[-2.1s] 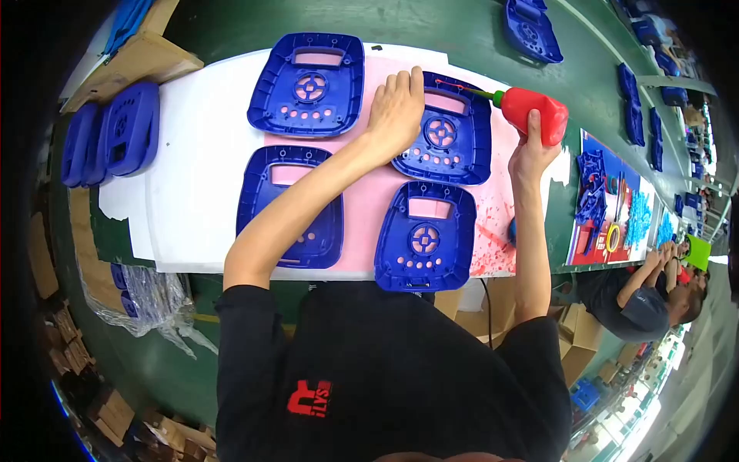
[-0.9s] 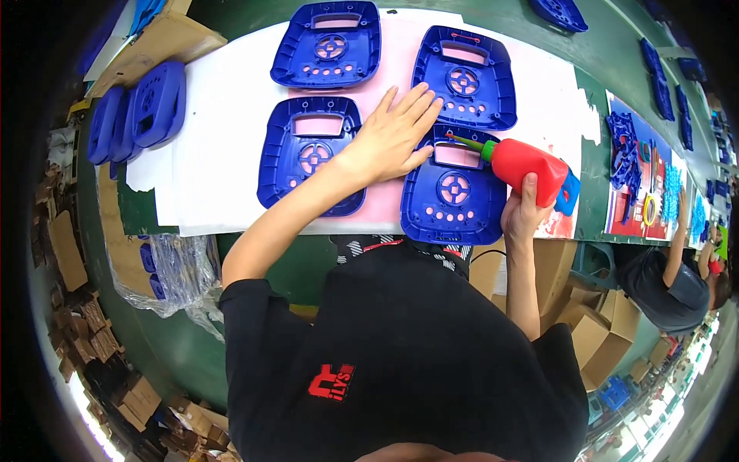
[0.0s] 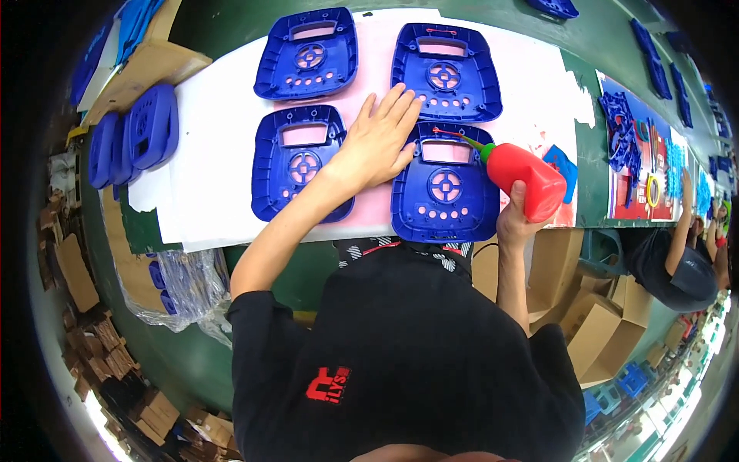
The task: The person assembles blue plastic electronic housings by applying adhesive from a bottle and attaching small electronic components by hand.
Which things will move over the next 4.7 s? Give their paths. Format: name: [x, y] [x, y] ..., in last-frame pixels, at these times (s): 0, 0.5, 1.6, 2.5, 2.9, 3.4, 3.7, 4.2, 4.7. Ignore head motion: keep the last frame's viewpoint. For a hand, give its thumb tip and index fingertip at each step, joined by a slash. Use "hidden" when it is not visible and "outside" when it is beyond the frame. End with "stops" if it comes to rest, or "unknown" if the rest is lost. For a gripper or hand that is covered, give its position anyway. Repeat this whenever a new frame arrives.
red glue bottle with green nozzle: [524, 178] [523, 179] [570, 111] stops
small blue plastic handle cover: hidden hidden hidden [587, 29] [434, 18] [425, 35] [431, 35] [434, 32] [441, 35]
left hand: [410, 145]/[417, 100] [409, 145]/[417, 100] [396, 148]/[410, 103] [411, 111]/[420, 64] [418, 28]/[411, 12] [422, 40]/[429, 23] [426, 42]/[434, 28] [423, 40]/[430, 27] [433, 43]/[433, 34]
right hand: [514, 179]/[535, 168] [510, 176]/[532, 172] [566, 104]/[572, 88] [583, 40]/[578, 30] [460, 35]/[442, 10] [449, 45]/[434, 26] [451, 44]/[439, 27] [453, 43]/[442, 27] [462, 51]/[443, 28]

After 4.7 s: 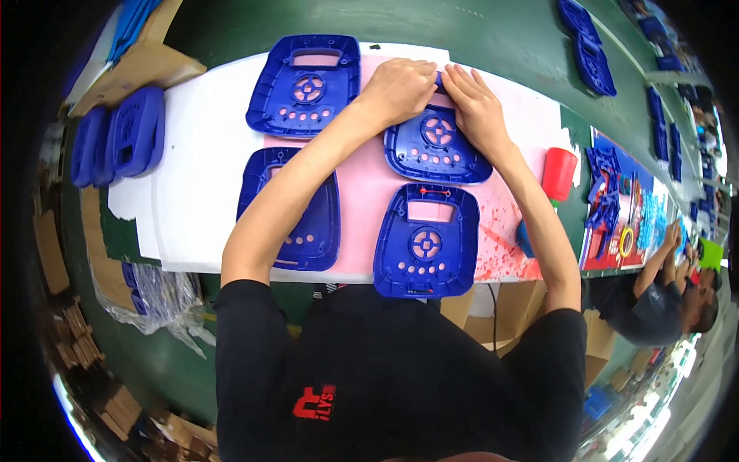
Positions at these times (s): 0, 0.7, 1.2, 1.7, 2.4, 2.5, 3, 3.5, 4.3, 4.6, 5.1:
small blue plastic handle cover: hidden hidden [492, 158] [458, 158] [431, 185] [428, 184] [432, 183] stops
left hand: [430, 87]/[431, 76] [401, 176]/[412, 157] [467, 219]/[481, 175] [448, 179]/[446, 144] [414, 197]/[424, 177] [411, 195]/[420, 176] [412, 193]/[421, 177] [412, 195]/[422, 179] [415, 192]/[419, 181] stops
right hand: [456, 97]/[442, 72] [588, 167]/[597, 172] [487, 158]/[480, 147] [463, 161]/[458, 146] [456, 199]/[453, 185] [453, 198]/[451, 184] [454, 199]/[453, 186] [449, 199]/[454, 184] [455, 196]/[461, 184] [459, 195]/[463, 184] [456, 199]/[456, 186]

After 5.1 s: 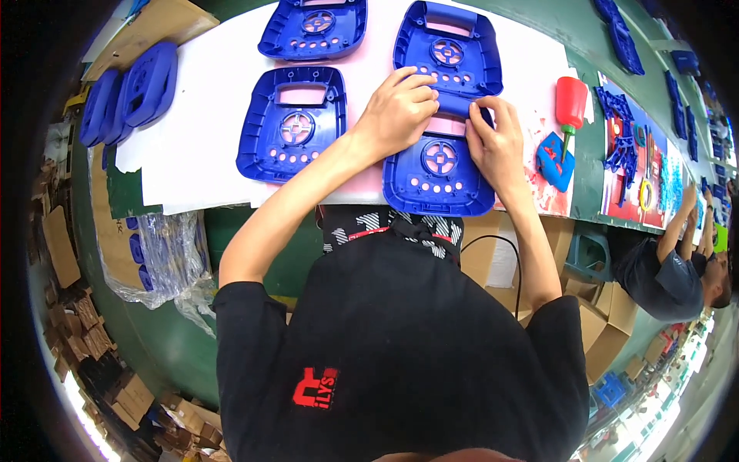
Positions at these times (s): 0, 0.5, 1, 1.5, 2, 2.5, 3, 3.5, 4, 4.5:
blue plastic housing shell: [447, 51] [447, 51] [447, 51] [447, 51] [447, 51] [447, 51] [447, 51] outside outside hidden
blue plastic housing shell: [439, 157] [438, 155] [438, 153] [438, 153] [438, 156] [438, 156] [440, 152] [441, 3] outside outside
blue plastic housing shell: [316, 22] [316, 22] [316, 22] [316, 22] [316, 22] [316, 22] [316, 22] [316, 22] [319, 27] [354, 35]
blue plastic housing shell: [294, 126] [294, 126] [294, 126] [294, 126] [294, 126] [294, 126] [294, 126] [294, 126] [294, 126] [361, 149]
small blue plastic handle cover: [451, 13] [451, 13] [451, 13] [451, 13] [451, 13] [451, 13] [451, 13] outside hidden hidden
small blue plastic handle cover: [453, 104] [451, 105] [445, 100] [441, 99] [441, 100] [443, 100] [447, 98] outside outside hidden
left hand: [430, 111]/[433, 106] [399, 182]/[401, 160] [426, 112]/[428, 94] [423, 112]/[425, 94] [424, 112]/[425, 94] [424, 112]/[425, 96] [432, 141]/[431, 104] [411, 46]/[421, 32] [302, 47]/[302, 32] [356, 61]/[348, 71]
right hand: [473, 122]/[472, 107] [482, 189]/[483, 162] [464, 118]/[467, 99] [465, 116]/[461, 100] [466, 118]/[462, 102] [470, 118]/[464, 100] [463, 161]/[463, 119] [470, 57]/[466, 24] [528, 77]/[532, 57] [382, 147]/[369, 120]

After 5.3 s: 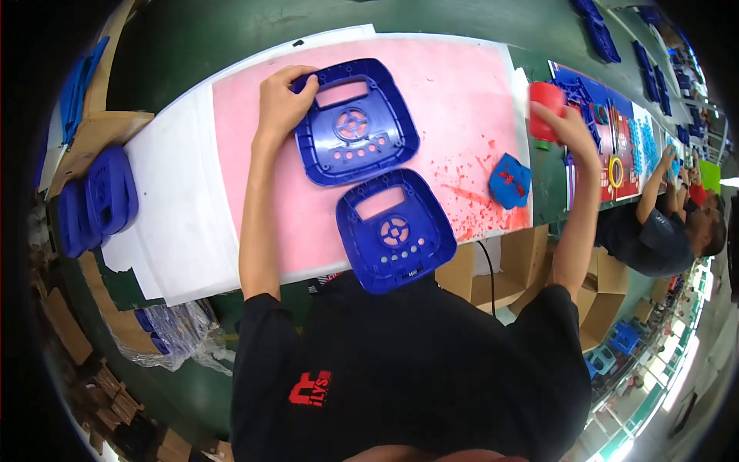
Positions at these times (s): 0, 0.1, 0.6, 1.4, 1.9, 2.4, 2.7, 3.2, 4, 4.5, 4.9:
red glue bottle with green nozzle: [545, 111] [589, 101] [437, 46] [433, 49] [445, 50] [469, 56] [527, 83] [475, 145] [477, 175] [480, 177] [502, 143]
left hand: [311, 80]/[312, 73] [310, 82]/[317, 72] [320, 84]/[330, 71] [320, 82]/[331, 71] [320, 82]/[330, 72] [313, 80]/[323, 69] [308, 83]/[318, 72] [314, 75]/[321, 65] [315, 74]/[320, 70] [311, 74]/[316, 72] [310, 74]/[314, 68]
right hand: [534, 103]/[541, 117] [586, 97]/[579, 98] [425, 38]/[436, 26] [410, 43]/[433, 31] [422, 45]/[449, 33] [471, 45]/[461, 44] [520, 71]/[513, 76] [476, 141]/[479, 120] [462, 174]/[486, 156] [464, 174]/[493, 157] [520, 137]/[499, 126]

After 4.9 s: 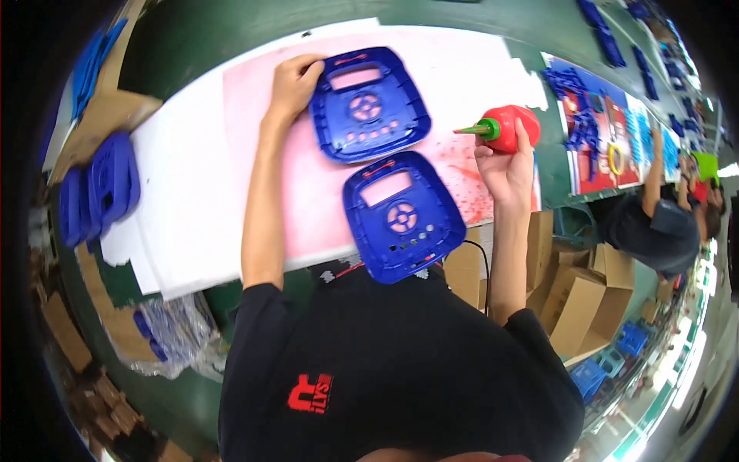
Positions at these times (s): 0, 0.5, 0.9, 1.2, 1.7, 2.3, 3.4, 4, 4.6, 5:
red glue bottle with green nozzle: [508, 128] [528, 128] stops
blue plastic housing shell: [113, 177] [117, 169] [148, 166] [202, 154] stops
blue plastic housing shell: hidden [131, 188] [156, 179] [215, 178] [218, 208] stops
small blue plastic handle cover: hidden hidden [559, 77] [559, 82] [414, 41] [348, 64] [357, 57] stops
small blue plastic handle cover: hidden hidden hidden hidden hidden hidden [572, 91] [415, 135] [383, 168] [381, 169]
left hand: [320, 63]/[324, 59] [115, 139]/[92, 145] [173, 176]/[137, 158] [247, 164]/[188, 154] [374, 65]/[377, 25] [344, 76]/[341, 58] [300, 112]/[307, 95] [393, 166]/[384, 141] [376, 186]/[370, 173] [375, 186]/[367, 172]
right hand: [525, 120]/[504, 112] [526, 129]/[537, 124] [550, 78]/[560, 68] [558, 84]/[559, 75] [425, 49]/[417, 2] [373, 66]/[362, 52] [573, 95]/[568, 77] [402, 153]/[416, 124] [406, 172]/[393, 159] [407, 170]/[393, 160]

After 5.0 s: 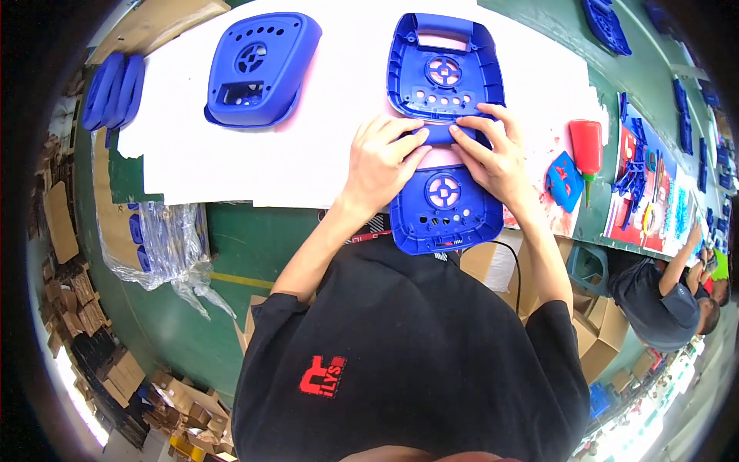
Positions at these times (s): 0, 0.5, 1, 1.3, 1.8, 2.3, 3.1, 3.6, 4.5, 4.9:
blue plastic housing shell: [445, 191] [445, 191] [444, 191] [446, 192] [445, 193] [445, 195] [448, 172] outside stops
blue plastic housing shell: [259, 62] [259, 62] [259, 62] [259, 62] [259, 62] [259, 62] [259, 62] [264, 62] [443, 169] [457, 142]
blue plastic housing shell: [255, 120] [255, 120] [255, 120] [255, 120] [255, 120] [255, 120] [255, 120] [264, 116] [384, 190] [435, 175]
small blue plastic handle cover: [439, 134] [439, 136] [441, 134] [443, 136] [439, 137] [440, 137] [452, 105] outside hidden hidden
left hand: [425, 150]/[424, 133] [425, 151]/[423, 132] [428, 150]/[429, 132] [427, 152]/[428, 138] [423, 154]/[423, 139] [419, 153]/[423, 135] [394, 223]/[401, 196] [241, 37]/[231, 17] [367, 182]/[383, 136] [376, 113]/[397, 81]
right hand: [461, 147]/[452, 130] [462, 147]/[453, 131] [468, 149]/[456, 129] [467, 149]/[459, 132] [462, 151]/[451, 131] [465, 153]/[456, 133] [472, 225]/[465, 210] [424, 103]/[417, 83] [500, 199]/[508, 143] [511, 153]/[505, 122]

